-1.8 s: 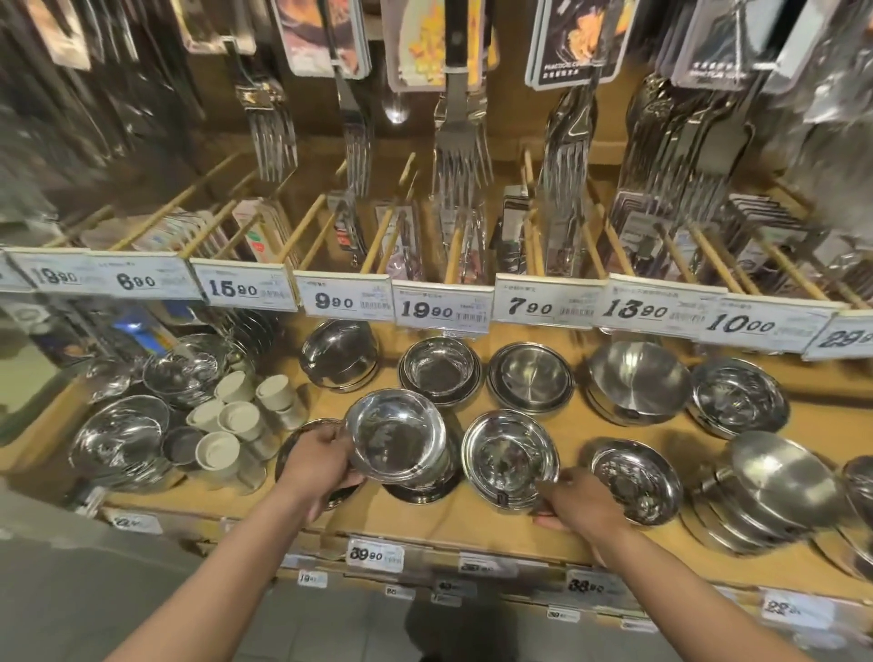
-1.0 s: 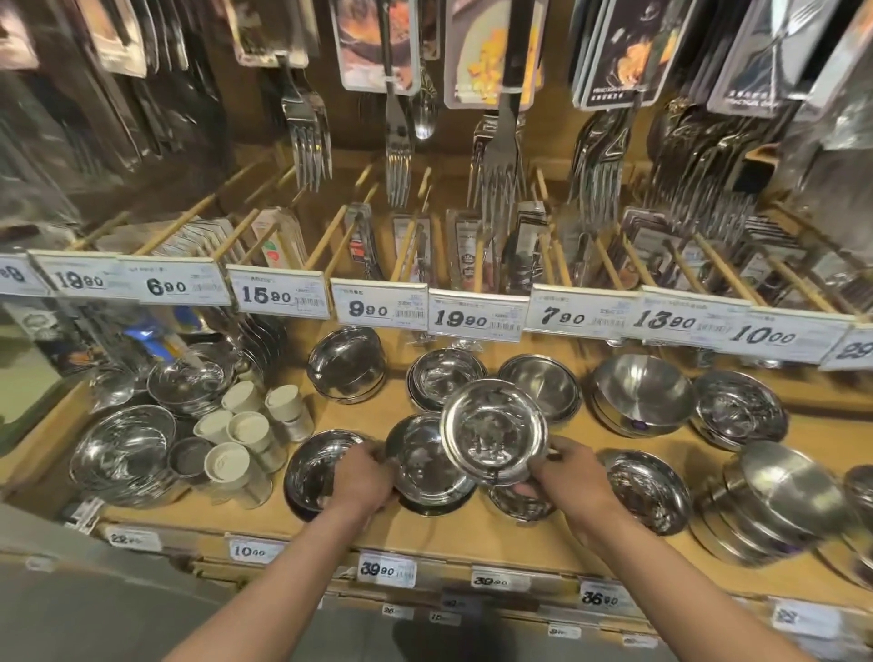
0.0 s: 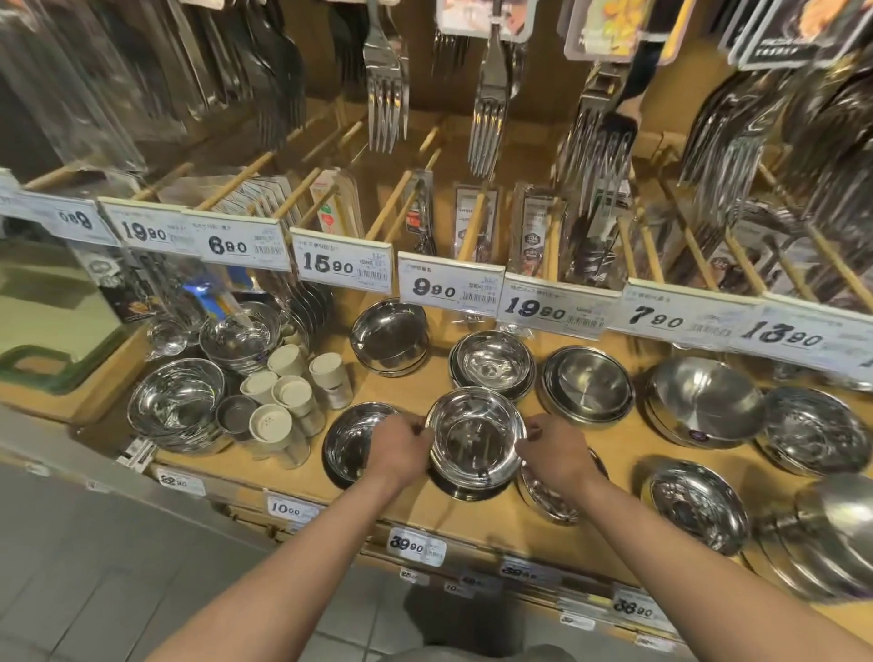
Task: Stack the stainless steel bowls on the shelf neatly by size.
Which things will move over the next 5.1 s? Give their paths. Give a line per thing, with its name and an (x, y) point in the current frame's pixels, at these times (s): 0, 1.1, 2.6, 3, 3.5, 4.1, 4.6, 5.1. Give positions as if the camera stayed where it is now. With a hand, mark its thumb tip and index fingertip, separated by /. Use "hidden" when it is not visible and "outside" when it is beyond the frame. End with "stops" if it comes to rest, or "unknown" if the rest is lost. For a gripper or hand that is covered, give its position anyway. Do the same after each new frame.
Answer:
wide-rimmed steel bowl: (475, 435) (484, 399) (473, 439) stops
deep polished steel bowl: (362, 441) (362, 441) (362, 441) (372, 453) (377, 452) (505, 423) (605, 488) (598, 482)
deep polished steel bowl: (555, 491) (555, 491) (555, 491) (564, 482) (581, 494) (576, 512) stops
left hand: (427, 431)/(434, 447) (430, 394)/(430, 400) (346, 464)/(337, 477) (337, 452)/(329, 463) (341, 452)/(336, 459) (458, 418)/(461, 426) (557, 464)/(554, 464) (540, 501)/(557, 514)
right hand: (522, 444)/(517, 443) (534, 413)/(537, 428) (567, 469)/(562, 464) (579, 510)/(582, 529) (593, 520)/(589, 525) (630, 482)/(621, 487) (632, 504)/(627, 500) (616, 483)/(610, 492)

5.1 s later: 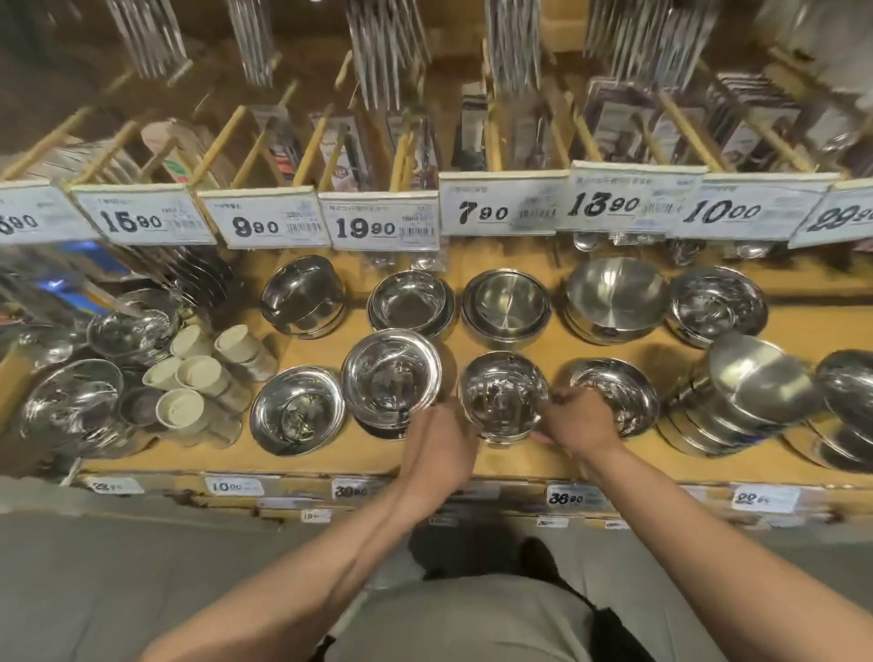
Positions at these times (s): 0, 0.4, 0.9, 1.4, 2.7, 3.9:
deep polished steel bowl: (503, 394) (505, 399) (506, 400) (510, 400) (516, 421) (529, 430)
deep polished steel bowl: (502, 428) (502, 428) (502, 428) (502, 428) (502, 428) (527, 444)
deep polished steel bowl: (612, 394) (612, 394) (612, 394) (612, 400) (518, 383) (529, 391)
left hand: (458, 424)/(475, 432) (467, 405)/(478, 411) (471, 408)/(478, 418) (477, 404)/(482, 417) (475, 388)/(484, 406) (484, 381)/(502, 401)
right hand: (533, 393)/(530, 402) (537, 400)/(532, 402) (540, 401)/(538, 407) (635, 408)/(624, 441) (546, 383)/(542, 367) (568, 372)/(541, 385)

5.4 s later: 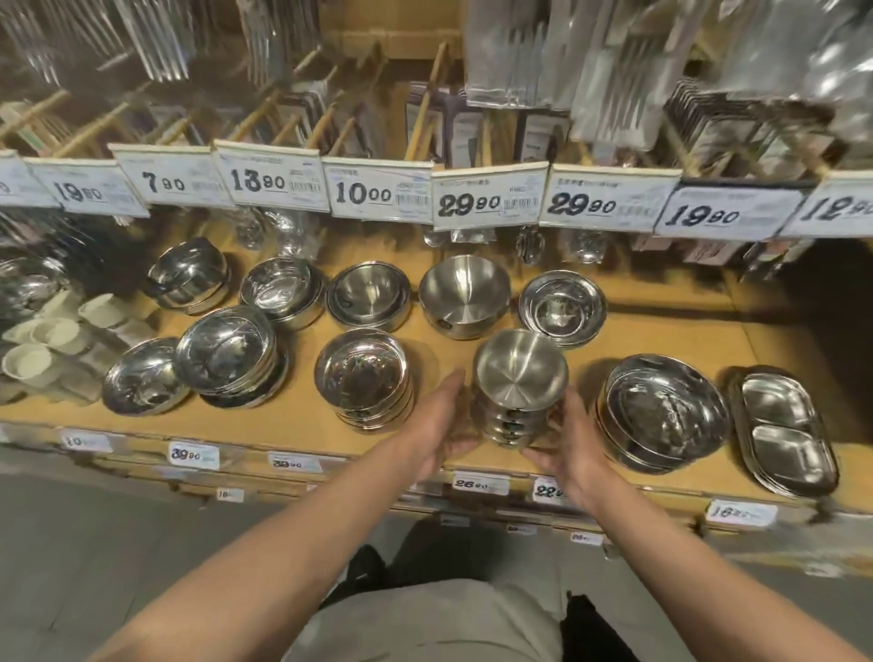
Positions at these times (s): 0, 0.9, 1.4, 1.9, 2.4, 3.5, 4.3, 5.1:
wide-rimmed steel bowl: (225, 349) (225, 349) (225, 349) (225, 349) (225, 349) (225, 349) (227, 347) (258, 310)
stack of brushed steel bowls: (518, 385) (489, 377) stops
left hand: (464, 367)/(485, 389) (443, 370)/(460, 386) (320, 419)/(337, 432) (342, 370)/(360, 374) (323, 396)/(345, 409) (206, 397)/(215, 396) (151, 350)/(154, 349) (191, 364)/(184, 353)
right hand: (556, 377)/(536, 376) (528, 369)/(509, 371) (555, 423)/(534, 423) (591, 460)/(564, 463) (687, 505)/(668, 494) (494, 287)/(481, 275) (244, 357)/(267, 351) (275, 334)/(279, 320)

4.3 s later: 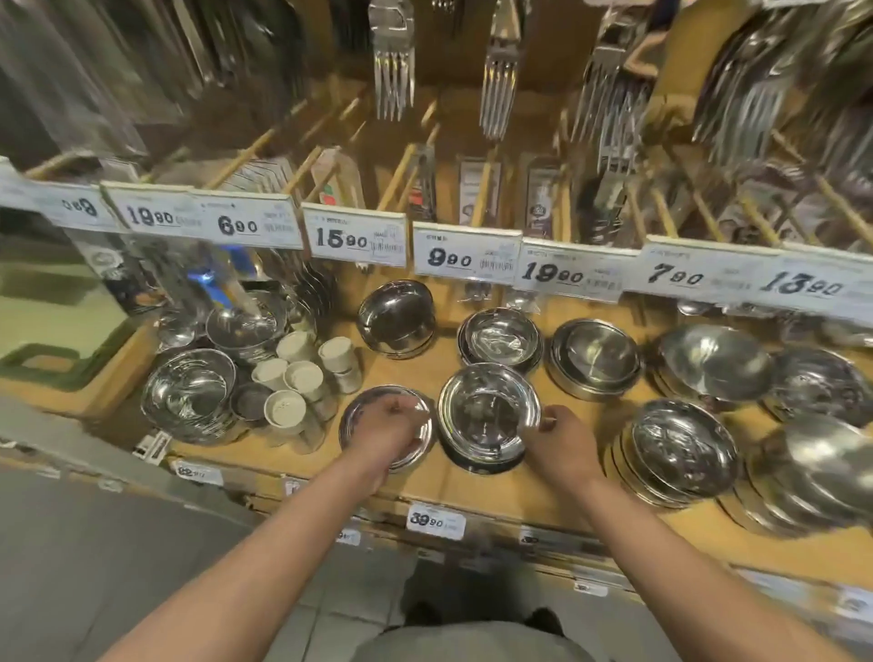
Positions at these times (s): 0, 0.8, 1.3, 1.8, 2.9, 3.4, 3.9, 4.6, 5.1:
wide-rimmed steel bowl: hidden (487, 414) (507, 379) (573, 368) (392, 406) (376, 429) (375, 428) (381, 429) hidden
wide-rimmed steel bowl: (488, 411) (566, 383) (703, 413) (712, 426) (468, 362) (413, 394) (410, 399) (419, 402) (396, 406)
left hand: (424, 411)/(423, 408) (457, 427)/(450, 414) (458, 384)/(468, 388) (528, 380)/(534, 389) (358, 410)/(359, 409) (351, 430)/(352, 434) (355, 428)/(355, 415) (357, 436)/(351, 423) (351, 414)/(352, 416)
right hand: (519, 426)/(531, 418) (592, 412)/(588, 396) (743, 439)/(739, 434) (751, 455)/(747, 441) (500, 383)/(501, 369) (444, 405)/(451, 385) (443, 408)/(445, 394) (450, 411)/(456, 401) (431, 417)/(437, 403)

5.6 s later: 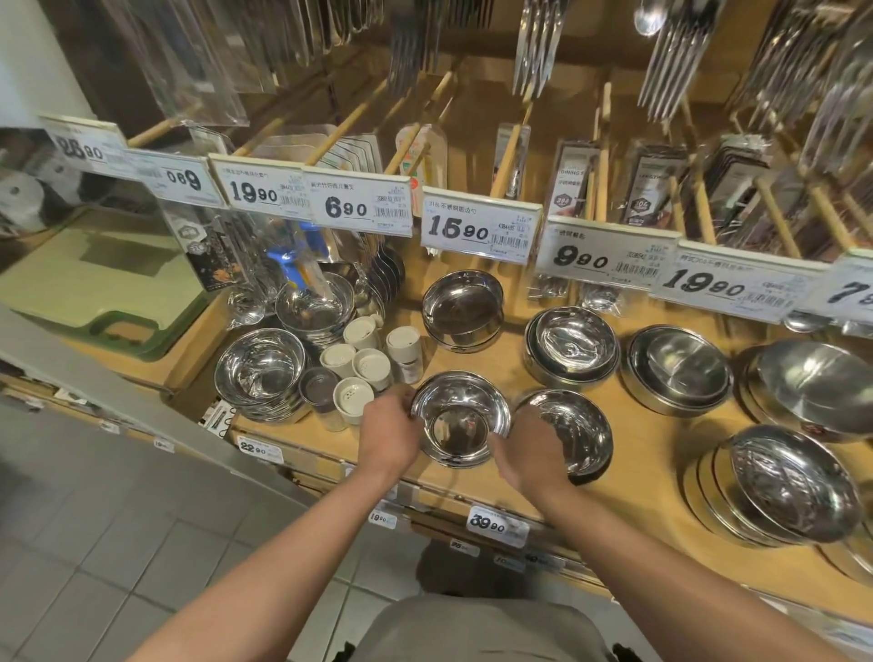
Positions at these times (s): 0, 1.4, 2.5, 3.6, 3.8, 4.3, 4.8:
deep polished steel bowl: (567, 433) (563, 427) (706, 415) (814, 468) (810, 465) stops
left hand: (411, 417)/(420, 400) (410, 420)/(413, 392) (671, 379)/(658, 398) (754, 456)/(753, 468) (762, 455)/(762, 466) (756, 447)/(761, 460) (742, 440)/(749, 464)
right hand: (493, 432)/(510, 419) (538, 434)/(537, 426) (762, 445)/(749, 455) outside outside/(871, 475) outside/(857, 491) (870, 503)/(865, 514)

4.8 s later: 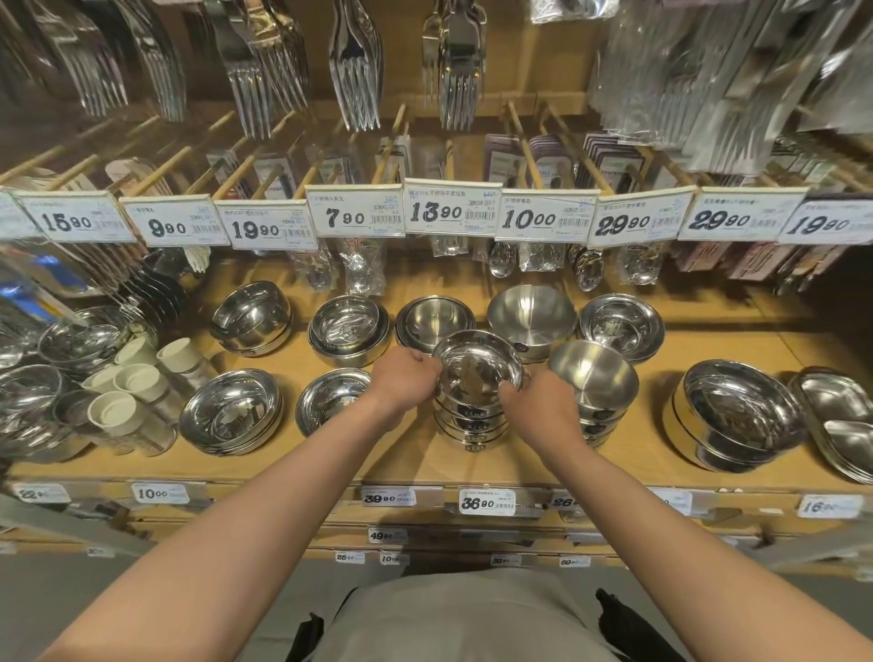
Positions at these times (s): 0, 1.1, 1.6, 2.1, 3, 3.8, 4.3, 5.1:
wide-rimmed steel bowl: (334, 401) (334, 401) (334, 401) (334, 401) (311, 377) (223, 392) (234, 396) (252, 397)
left hand: (433, 362)/(433, 377) (430, 366)/(433, 389) (432, 360)/(435, 383) (320, 379)/(326, 399) (248, 388)/(248, 394) (179, 397)/(195, 387) (181, 412)/(193, 416) (209, 402)/(215, 414)
right hand: (509, 382)/(512, 392) (510, 381)/(513, 380) (509, 383)/(513, 374) (409, 358)/(412, 337) (332, 390)/(347, 386) (263, 402)/(274, 390) (270, 394)/(268, 390) (281, 388)/(290, 398)

